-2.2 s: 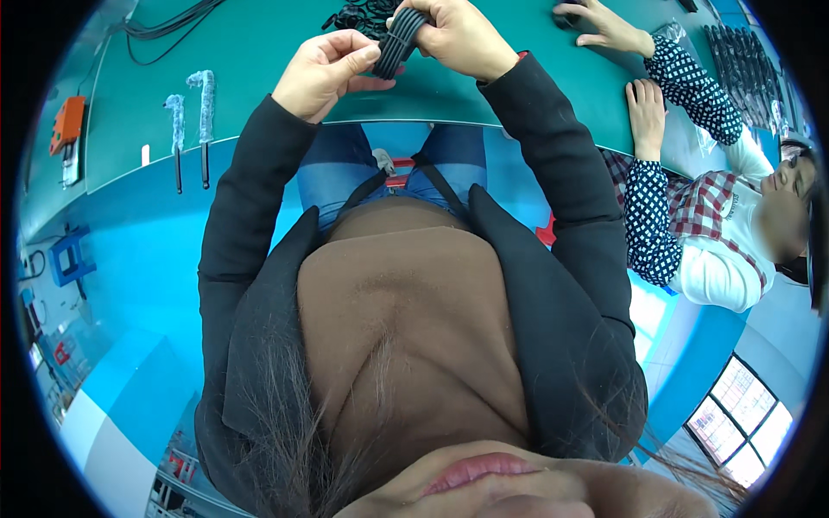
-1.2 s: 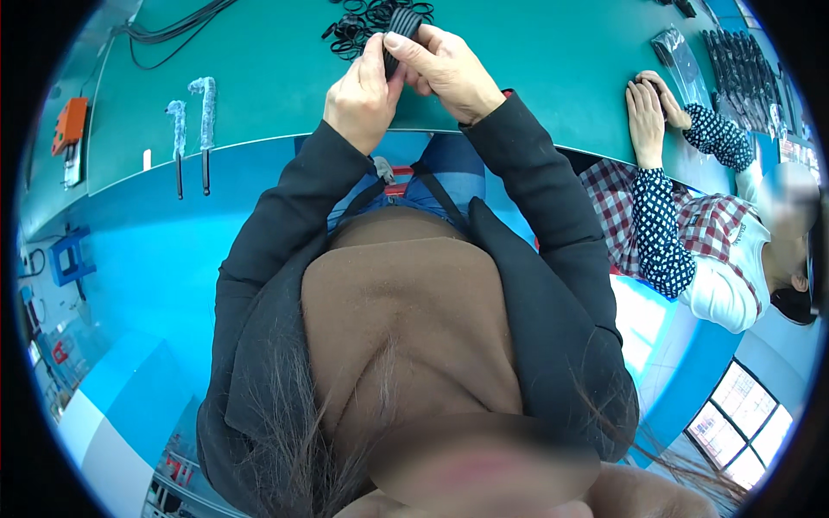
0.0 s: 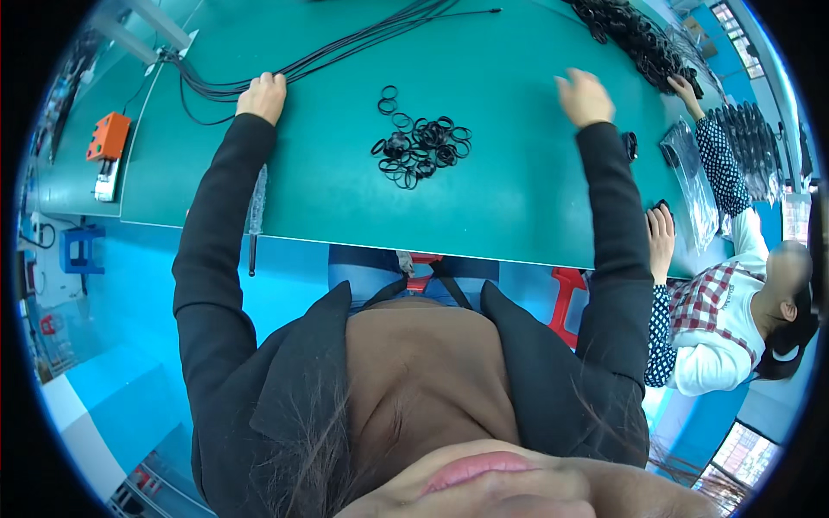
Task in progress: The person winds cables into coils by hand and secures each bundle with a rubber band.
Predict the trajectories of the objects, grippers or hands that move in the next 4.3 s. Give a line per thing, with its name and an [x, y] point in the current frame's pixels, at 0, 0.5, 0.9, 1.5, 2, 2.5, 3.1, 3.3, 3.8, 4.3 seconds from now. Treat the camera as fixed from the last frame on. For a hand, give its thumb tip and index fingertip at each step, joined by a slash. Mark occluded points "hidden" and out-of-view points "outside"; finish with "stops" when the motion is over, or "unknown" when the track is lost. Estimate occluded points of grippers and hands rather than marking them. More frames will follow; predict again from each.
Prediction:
black cable: hidden [295, 36] [369, 17] [675, 236] [616, 181] [408, 230] [397, 251] [342, 185] [385, 242] [401, 255]
left hand: [275, 87]/[274, 88] [247, 75]/[247, 71] [189, 69]/[184, 75] [304, 94]/[293, 89] [424, 314]/[412, 335] [345, 213]/[394, 244] [409, 249]/[458, 233] [334, 159]/[386, 123] [395, 227]/[442, 214] [409, 243]/[442, 236]
right hand: [558, 81]/[569, 77] outside [707, 54]/[705, 9] [512, 326]/[497, 216] [463, 290]/[485, 236] [426, 237]/[422, 225] [422, 206]/[413, 205] [421, 264]/[414, 257] [415, 212]/[409, 209] [433, 212]/[431, 207]

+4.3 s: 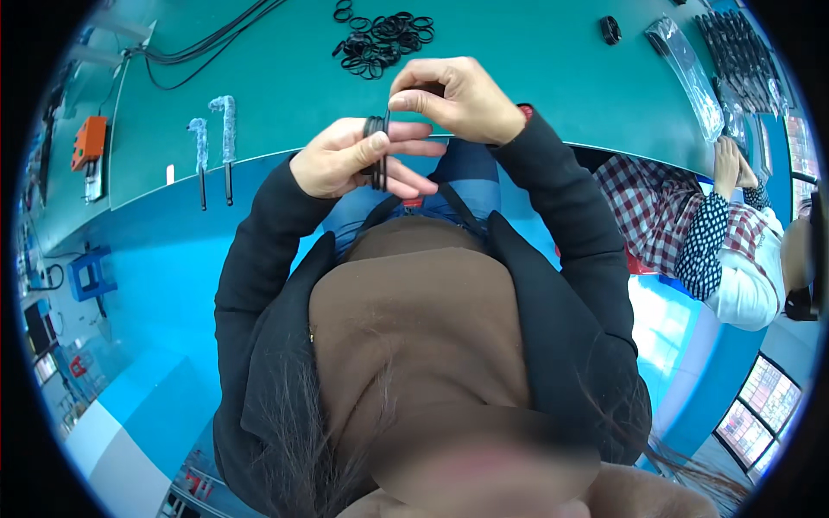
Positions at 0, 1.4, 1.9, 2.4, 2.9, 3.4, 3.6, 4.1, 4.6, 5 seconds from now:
black cable: [377, 149] [377, 106] [396, 100] [404, 84] [348, 74] [302, 34] [337, 30] [372, 59] [389, 70] [417, 90]
black rubber band: hidden hidden hidden hidden hidden [357, 18] [379, 33] [407, 102] [444, 33] [417, 87]
left hand: [379, 125]/[423, 123] [381, 98]/[412, 85] [414, 126]/[427, 124] [404, 103]/[410, 91] [352, 83]/[363, 84] [303, 36]/[318, 37] [333, 31]/[353, 33] [369, 58]/[385, 69] [397, 78]/[405, 91] [428, 101]/[424, 116]
right hand: [408, 98]/[405, 95] [417, 82]/[403, 73] [377, 108]/[362, 105] [390, 69]/[376, 71] [354, 17]/[338, 15] [364, 16]/[363, 20] [385, 29]/[386, 35] [420, 95]/[398, 95] [473, 49]/[430, 24] [436, 91]/[394, 61]

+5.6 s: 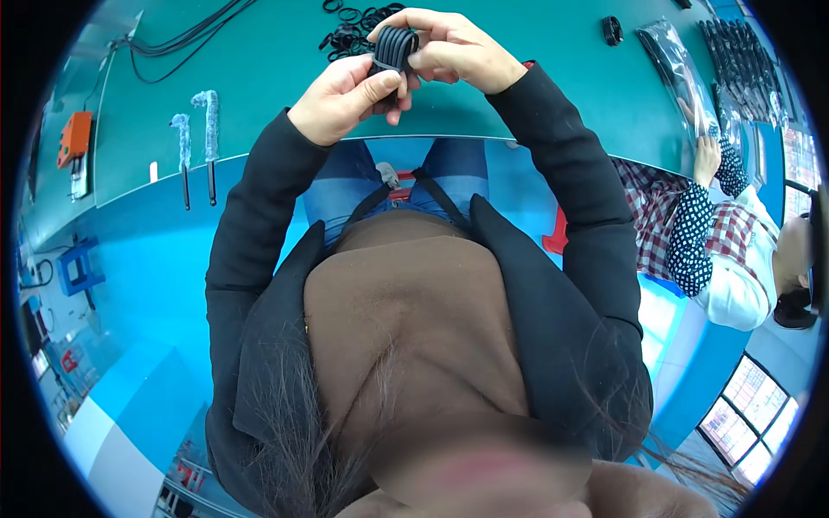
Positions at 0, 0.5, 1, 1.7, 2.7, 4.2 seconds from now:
black cable: [392, 57] [403, 64] [414, 62] [603, 20] [610, 30] [610, 30]
black cable: hidden hidden hidden hidden outside [385, 88]
black rubber band: [387, 66] [401, 64] [410, 65] hidden hidden hidden
left hand: [395, 76]/[411, 87] [375, 67]/[396, 70] [409, 89]/[413, 75] [261, 1]/outside [154, 31]/[151, 33] [384, 111]/[434, 151]
right hand: [410, 52]/[379, 39] [409, 46]/[395, 37] [420, 49]/[406, 39] [591, 22]/[614, 25] unknown

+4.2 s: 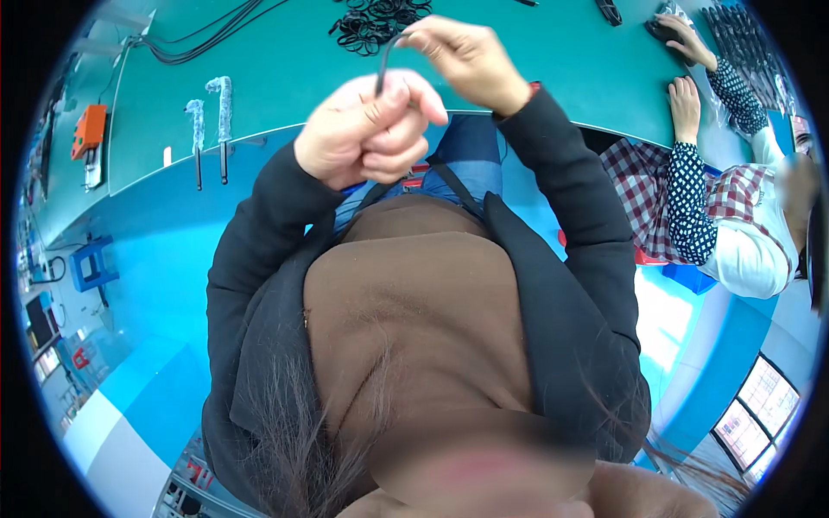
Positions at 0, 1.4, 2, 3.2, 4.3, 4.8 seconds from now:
black cable: [386, 54] [329, 50] [347, 48] [388, 75] [395, 70] [393, 66]
left hand: [383, 66]/[433, 104] [322, 14]/[380, 4] [346, 20]/[391, 12] [399, 71]/[430, 83] [412, 77]/[428, 89] [403, 94]/[419, 86]
right hand: [408, 46]/[403, 43] [423, 147]/[419, 143] [437, 153]/[431, 145] [413, 50]/[379, 58] [401, 50]/[367, 51] [375, 65]/[374, 65]

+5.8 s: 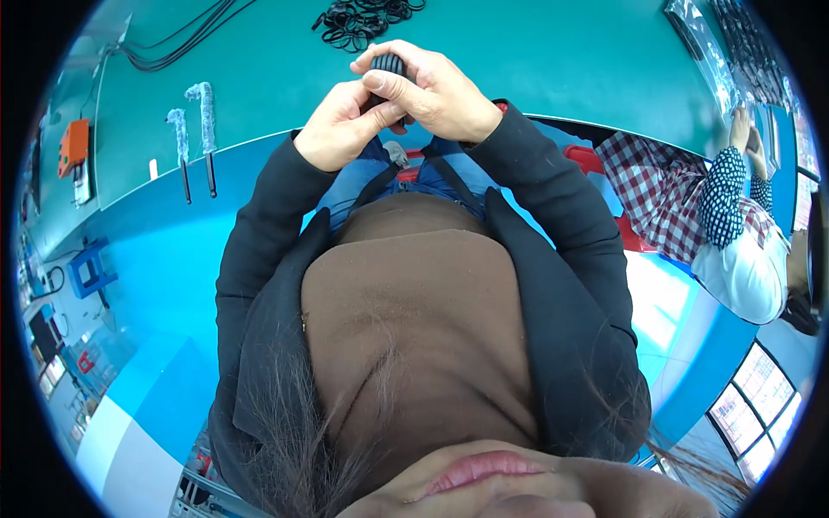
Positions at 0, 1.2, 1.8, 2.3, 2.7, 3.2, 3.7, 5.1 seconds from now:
black cable: [387, 78] outside outside outside outside outside [457, 27] [447, 40]
black rubber band: hidden outside outside outside [452, 2] [459, 13] [449, 31] [430, 38]
black rubber band: hidden hidden outside [459, 33] stops
left hand: [404, 106]/[414, 103] [394, 8]/[403, 15] outside outside outside [433, 4]/[446, 14] [456, 55]/[454, 63] [424, 38]/[431, 40]
right hand: [370, 82]/[360, 72] [442, 3]/outside outside outside [461, 10]/[457, 11] [478, 20]/[451, 1] [474, 42]/outside [420, 13]/[427, 21]

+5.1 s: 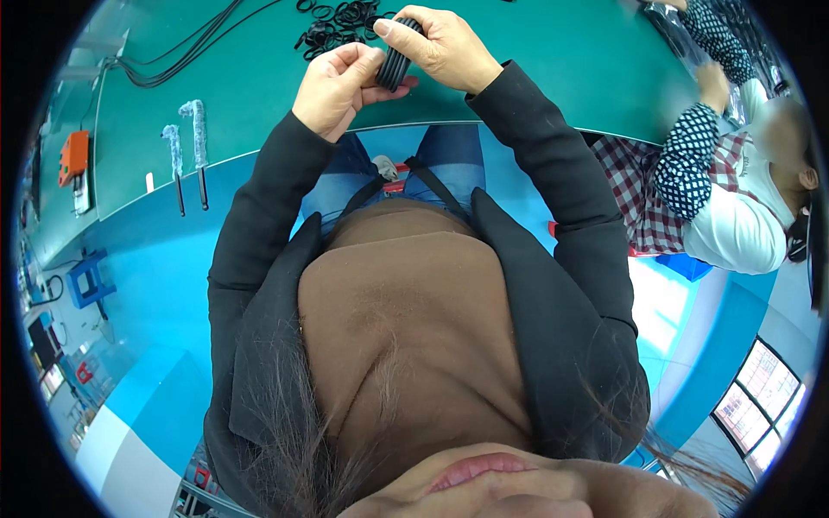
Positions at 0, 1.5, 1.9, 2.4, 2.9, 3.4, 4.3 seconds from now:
black cable: [398, 56] [443, 25] [541, 41] [613, 67] stops
black cable: hidden hidden hidden outside [278, 53] [332, 118] [322, 115]
left hand: [386, 55]/[394, 56] [415, 71]/[401, 43] [259, 11]/[253, 9] [212, 5]/[205, 7] [134, 31]/[128, 36] [243, 7]/[244, 11] [348, 176]/[374, 237]
right hand: [380, 32]/[392, 38] [447, 37]/[445, 34] [582, 43]/[606, 39] outside [557, 189]/[560, 178] [329, 43]/[332, 29] [341, 56]/[356, 40]

